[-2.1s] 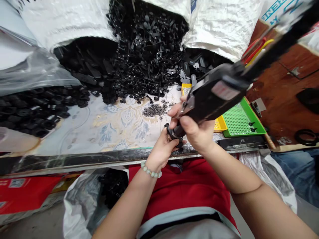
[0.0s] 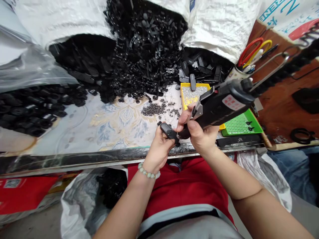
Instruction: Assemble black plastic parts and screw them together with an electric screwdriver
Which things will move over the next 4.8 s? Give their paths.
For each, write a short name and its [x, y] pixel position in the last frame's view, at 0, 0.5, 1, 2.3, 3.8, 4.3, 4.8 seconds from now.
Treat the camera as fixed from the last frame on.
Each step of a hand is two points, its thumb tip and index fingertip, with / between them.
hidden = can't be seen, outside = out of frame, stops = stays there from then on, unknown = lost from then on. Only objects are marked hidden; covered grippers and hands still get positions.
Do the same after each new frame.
black electric screwdriver: [219, 106] [229, 87] [236, 83] [236, 83] hidden [315, 77] [294, 78]
black plastic wheeled assembly: [169, 132] [72, 114] [76, 101] [150, 135] [152, 134] [181, 134] [185, 131]
left hand: [178, 139]/[170, 123] [92, 114]/[80, 112] [96, 104]/[83, 102] [159, 145]/[144, 124] [158, 135]/[153, 128] [190, 145]/[180, 127] [190, 141]/[180, 121]
right hand: [185, 124]/[182, 118] [218, 90]/[230, 69] [228, 108]/[245, 96] [159, 141]/[155, 132] unknown

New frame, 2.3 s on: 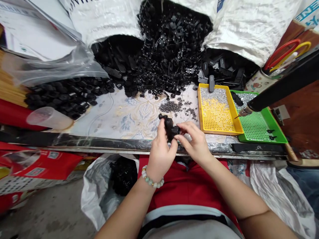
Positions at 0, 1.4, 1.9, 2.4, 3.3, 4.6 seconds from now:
black electric screwdriver: [287, 83] hidden outside outside [275, 40] outside
black plastic wheeled assembly: [169, 129] [171, 128] [198, 133] [202, 130] [200, 134] [202, 133]
left hand: [176, 140]/[164, 119] [177, 131]/[172, 123] [206, 144]/[198, 126] [206, 140]/[199, 120] [207, 137]/[201, 129] [210, 136]/[202, 129]

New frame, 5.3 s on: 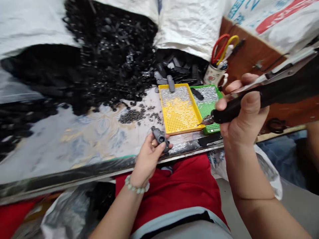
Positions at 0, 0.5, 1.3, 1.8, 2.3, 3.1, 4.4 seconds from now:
black electric screwdriver: [274, 92] [199, 92] [192, 109] [180, 101] stops
black plastic wheeled assembly: [160, 139] [156, 139] [149, 143] hidden hidden hidden hidden
black wheeled chassis frame: hidden hidden hidden hidden hidden [98, 114] [124, 144]
black plastic body shell: hidden hidden hidden hidden [76, 125] [87, 142] [87, 142]
left hand: [166, 142]/[162, 134] [165, 143]/[160, 133] [148, 149]/[150, 136] [40, 163]/[32, 156] [79, 133]/[74, 132] [65, 142]/[82, 136] [126, 147]/[124, 136]
right hand: [247, 93]/[239, 80] [157, 122]/[156, 110] [160, 128]/[159, 94] unknown

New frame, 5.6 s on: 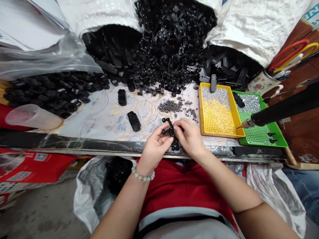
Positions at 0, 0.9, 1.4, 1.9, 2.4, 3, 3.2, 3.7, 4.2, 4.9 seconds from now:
black wheeled chassis frame: [171, 131] [164, 127] [165, 126] [163, 125] [162, 125] [162, 125] [168, 127] [171, 127] [182, 119] [177, 126]
black plastic body shell: [134, 121] [134, 121] [134, 121] [134, 121] [134, 121] [134, 121] [134, 121] [134, 121] [143, 116] [161, 129]
left hand: [174, 138]/[171, 124] [168, 130]/[162, 122] [168, 130]/[162, 120] [166, 131]/[159, 120] [165, 131]/[158, 121] [164, 130]/[158, 120] [167, 132]/[162, 118] [168, 129]/[162, 118] [147, 121]/[145, 113] [161, 127]/[156, 112]
right hand: [176, 127]/[172, 129] [187, 112]/[180, 112] [186, 118]/[185, 121] [174, 130]/[171, 132] [172, 130]/[171, 133] [172, 130]/[171, 132] [173, 128]/[172, 129] [170, 129]/[168, 128] [178, 124]/[179, 121] [172, 133]/[174, 130]

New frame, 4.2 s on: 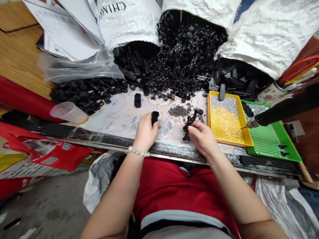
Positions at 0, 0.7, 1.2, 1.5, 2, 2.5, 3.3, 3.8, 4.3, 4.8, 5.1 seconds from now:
black wheeled chassis frame: [191, 123] [186, 129] [185, 130] [184, 130] [184, 131] [180, 134] [176, 133] [164, 128] [175, 132] [171, 132] [166, 129]
black plastic body shell: [155, 118] [172, 131] [173, 129] [178, 134] [179, 134] [177, 135] [173, 128] [162, 129] [173, 132] [169, 132] hidden
flat oblong black cover plate: [222, 92] [222, 92] [222, 92] [222, 92] [222, 92] [222, 92] [222, 92] [222, 92] [224, 88] [203, 100] [171, 135]
left hand: [159, 123]/[158, 115] [173, 128]/[168, 115] [176, 130]/[171, 116] [180, 134]/[177, 125] [182, 136]/[178, 127] [178, 134]/[178, 124] [177, 130]/[177, 124] [169, 126]/[165, 121] [176, 129]/[173, 125] [173, 130]/[168, 125] [162, 128]/[165, 124]
right hand: [188, 128]/[188, 125] [181, 135]/[183, 132] [181, 135]/[182, 132] [180, 133]/[182, 132] [180, 132]/[182, 131] [179, 131]/[185, 134] [178, 133]/[182, 135] [175, 144]/[171, 141] [217, 99]/[216, 99] [209, 106]/[210, 107] [179, 138]/[178, 140]

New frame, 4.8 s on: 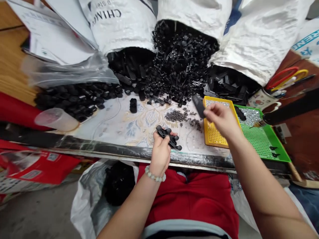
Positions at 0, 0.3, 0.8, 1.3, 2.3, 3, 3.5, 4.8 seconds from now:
black electric screwdriver: [294, 111] [294, 111] [294, 111] [294, 111] [294, 111] [315, 93] [263, 96] [292, 99]
black wheeled chassis frame: [168, 137] [164, 135] [165, 140] [176, 141] [168, 133] [190, 142] [193, 142] [193, 143]
flat oblong black cover plate: [199, 106] [169, 142] [167, 142] [177, 140] [170, 140] [193, 143] [197, 142] [196, 143]
left hand: [170, 136]/[165, 131] [159, 134]/[163, 130] [166, 137]/[164, 129] [177, 146]/[172, 125] [165, 135]/[164, 131] [190, 141]/[188, 137] [197, 142]/[192, 138] [197, 142]/[193, 139]
right hand: [204, 111]/[205, 112] [176, 144]/[175, 145] [175, 139]/[173, 136] [178, 143]/[171, 139] [177, 149]/[179, 145] [274, 113]/[280, 104] [243, 99]/[242, 99] [257, 100]/[256, 97]

